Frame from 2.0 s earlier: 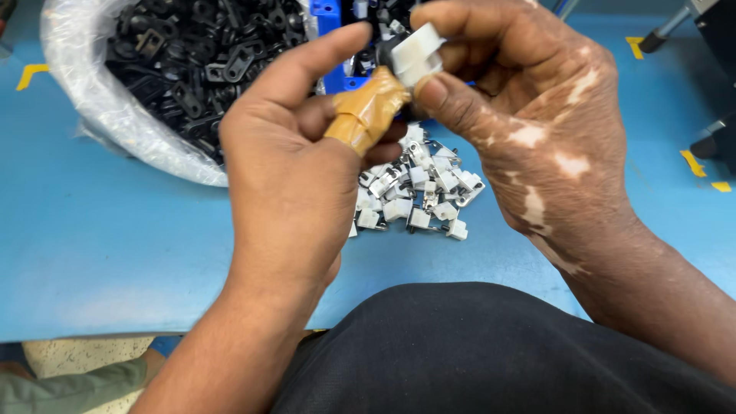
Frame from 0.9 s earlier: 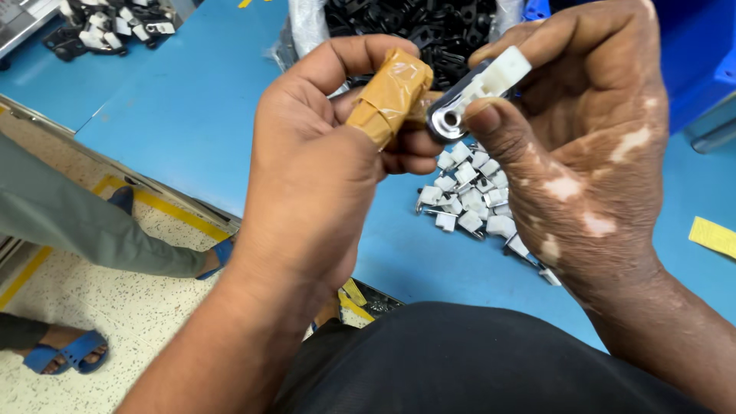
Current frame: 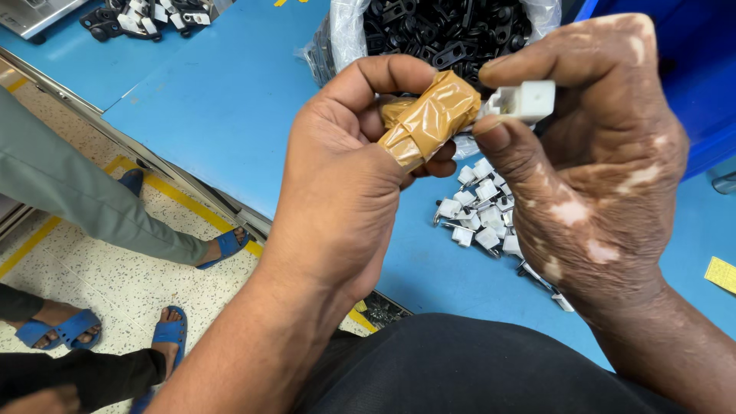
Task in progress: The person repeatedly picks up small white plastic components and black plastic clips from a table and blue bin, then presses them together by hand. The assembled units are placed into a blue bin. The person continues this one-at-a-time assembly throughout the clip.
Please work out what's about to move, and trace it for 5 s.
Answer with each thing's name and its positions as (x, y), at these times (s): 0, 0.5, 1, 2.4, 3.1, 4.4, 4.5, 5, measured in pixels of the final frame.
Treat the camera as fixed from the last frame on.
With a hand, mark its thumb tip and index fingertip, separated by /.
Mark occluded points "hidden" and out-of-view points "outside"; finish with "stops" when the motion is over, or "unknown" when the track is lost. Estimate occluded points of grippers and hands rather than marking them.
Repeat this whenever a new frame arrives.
white plastic component with metal tab: (524, 101) (530, 113) (547, 110) (544, 80) (535, 108) hidden hidden hidden
black oval plastic clip: hidden hidden (469, 130) (492, 58) (534, 77) hidden hidden hidden
left hand: (445, 113)/(435, 78) (447, 108)/(443, 63) (453, 114)/(444, 56) (428, 112)/(434, 56) (479, 101)/(499, 43) (376, 79)/(394, 61) (375, 80)/(393, 55) (402, 142)/(412, 123)
right hand: (481, 131)/(516, 91) (470, 126)/(502, 105) (478, 117)/(514, 84) (487, 104)/(523, 69) (504, 141)/(578, 89) (566, 179)/(572, 161) (532, 201)/(535, 181) (513, 188)/(522, 182)

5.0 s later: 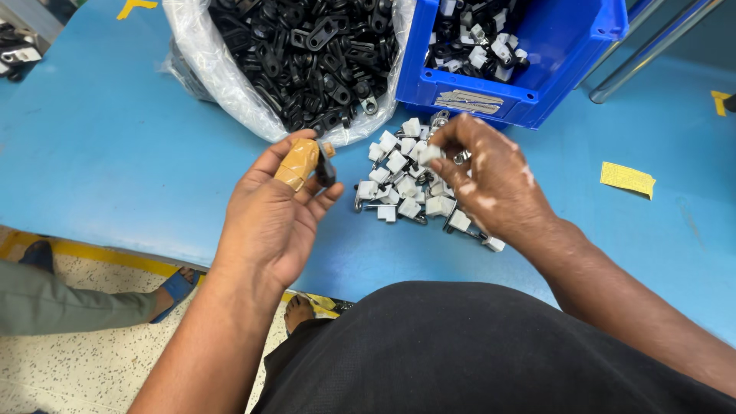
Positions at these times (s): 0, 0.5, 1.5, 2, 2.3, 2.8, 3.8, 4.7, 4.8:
white plastic component with metal tab: (430, 155) (380, 130) (413, 93) (448, 99) (471, 96) (463, 88) (378, 128) (509, 28) (519, 21)
black oval plastic clip: (325, 168) (347, 134) (390, 154) (404, 150) (421, 101) (403, 93) (361, 88) (526, 21) (538, 17)
left hand: (307, 156)/(312, 133) (333, 132)/(359, 124) (366, 130)/(361, 96) (397, 105)/(393, 59) (381, 109)/(370, 79) (364, 114)/(354, 81) (346, 104)/(330, 53) (363, 152)/(383, 130) (360, 160)/(383, 143)
right hand: (429, 168)/(436, 159) (389, 146)/(386, 110) (396, 143)/(431, 70) (415, 136)/(465, 76) (426, 128)/(463, 83) (417, 124)/(446, 83) (343, 160)/(389, 89) (475, 41)/outside (501, 38)/outside

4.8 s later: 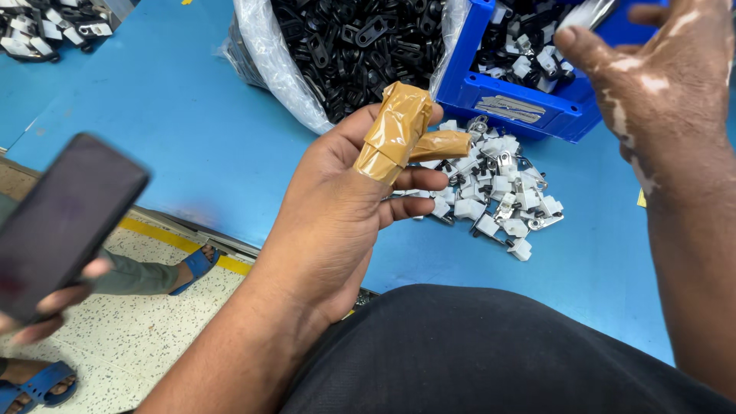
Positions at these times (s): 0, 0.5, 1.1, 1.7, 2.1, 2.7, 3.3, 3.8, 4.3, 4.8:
black smartphone: (63, 227) (63, 227) (63, 227) (265, 157) (270, 150) (278, 154) (293, 163) (309, 138) stops
left hand: (417, 132)/(437, 121) (402, 146)/(427, 140) (286, 193)/(285, 148) (271, 199)/(219, 137) (292, 176)/(238, 119) (297, 174)/(260, 97) (328, 181)/(267, 102) (319, 184)/(266, 112) (325, 135)/(282, 67) (348, 81)/(363, 63)
right hand: (562, 30)/outside (493, 107)/(521, 68) (438, 147)/(455, 116) (447, 148)/(459, 119) (438, 158)/(450, 123) (412, 189)/(418, 152) (403, 190)/(402, 176) (430, 183)/(424, 177) (440, 171)/(435, 165) (418, 152)/(413, 157)

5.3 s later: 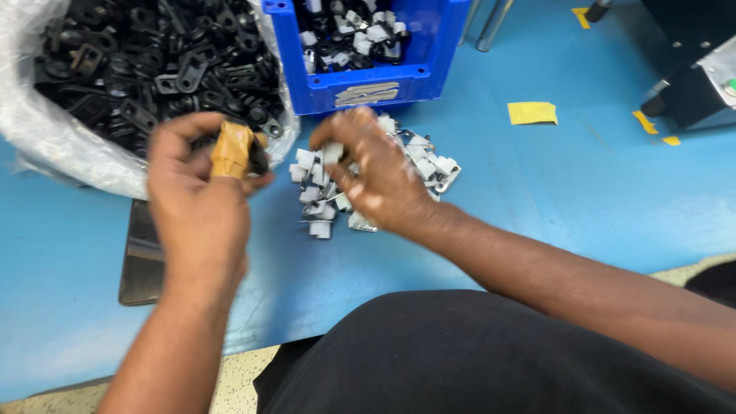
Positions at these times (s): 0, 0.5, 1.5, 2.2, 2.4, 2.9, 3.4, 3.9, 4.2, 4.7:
white plastic component with metal tab: (332, 153) (472, 123) (499, 116) (458, 116) (446, 105) (419, 107) (421, 83) (424, 86) (419, 92) (416, 108)
black oval plastic clip: (258, 158) (433, 158) (446, 123) (453, 165) (422, 117) (403, 138) (412, 145) (401, 113) (395, 143) (380, 131)
left hand: (238, 155)/(231, 123) (415, 150)/(430, 132) (420, 122)/(447, 131) (433, 136)/(437, 101) (422, 151)/(421, 87) (375, 144)/(383, 86) (388, 115)/(389, 76) (350, 130)/(363, 48) (371, 109)/(366, 56) (355, 113)/(350, 89)
right hand: (321, 171)/(317, 148) (466, 142)/(460, 110) (498, 141)/(508, 104) (461, 133)/(452, 97) (448, 127)/(445, 93) (416, 140)/(418, 99) (416, 109)/(412, 72) (425, 112)/(432, 55) (407, 136)/(424, 74) (390, 147)/(429, 98)

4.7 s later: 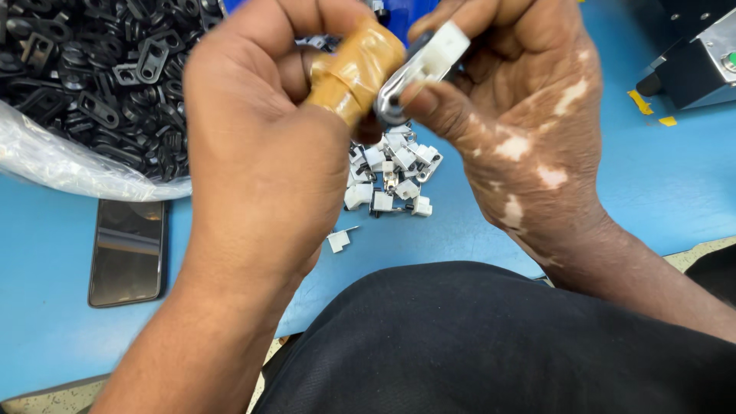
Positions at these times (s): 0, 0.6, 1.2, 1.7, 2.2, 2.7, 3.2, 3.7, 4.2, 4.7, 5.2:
white plastic component with metal tab: (437, 55) (425, 66) (408, 54) (380, 83) (403, 77) hidden hidden hidden hidden hidden hidden
black oval plastic clip: (398, 83) hidden hidden (359, 57) (400, 36) hidden hidden hidden hidden hidden hidden
white plastic component with metal tab: (338, 240) (338, 240) (338, 240) (338, 240) (338, 240) (338, 240) (346, 174) hidden hidden hidden hidden
black oval plastic clip: hidden hidden hidden hidden hidden hidden (286, 165) (328, 133) (312, 97) (337, 103) (325, 36)
left hand: (371, 63)/(364, 38) (362, 67)/(345, 12) (343, 53)/outside (327, 97)/(315, 37) (358, 107)/(333, 34) (242, 126)/(223, 112) (277, 198)/(272, 160) (308, 159)/(314, 99) (285, 88)/(329, 82) (304, 96)/(336, 86) (353, 78)/outside
right hand: (411, 97)/(451, 45) (384, 95)/(402, 60) (376, 76)/(388, 53) (364, 121)/(391, 59) (361, 132)/(407, 80) (382, 149)/(388, 79) (348, 211)/(342, 187) (351, 131)/(356, 87) (363, 103)/(367, 50) (374, 82)/(371, 58) (368, 50)/(377, 15)

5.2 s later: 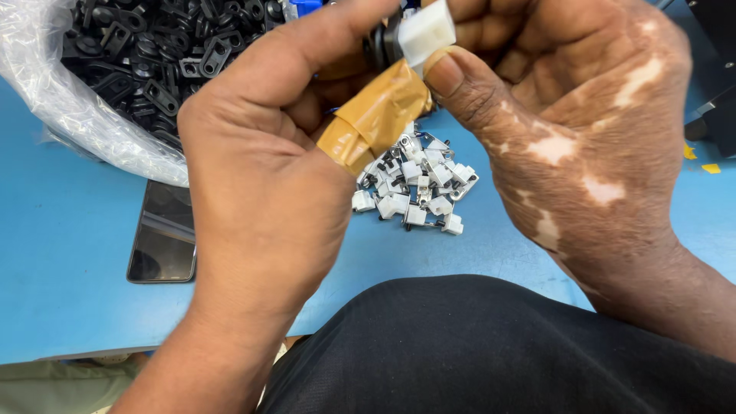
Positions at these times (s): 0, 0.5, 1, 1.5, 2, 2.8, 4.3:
black oval plastic clip: (388, 44) (405, 123) (419, 85) (428, 109) (423, 95) (416, 55) (455, 34)
left hand: (409, 84)/outside (391, 54)/outside (381, 84)/(381, 38) (392, 107)/(391, 54) (376, 92)/(378, 22) outside (397, 106)/(397, 35)
right hand: (428, 59)/(437, 27) (426, 82)/(437, 39) (453, 80)/(487, 18) (452, 90)/(471, 22) (445, 108)/(457, 38) (451, 90)/(464, 48) (430, 126)/(464, 75)

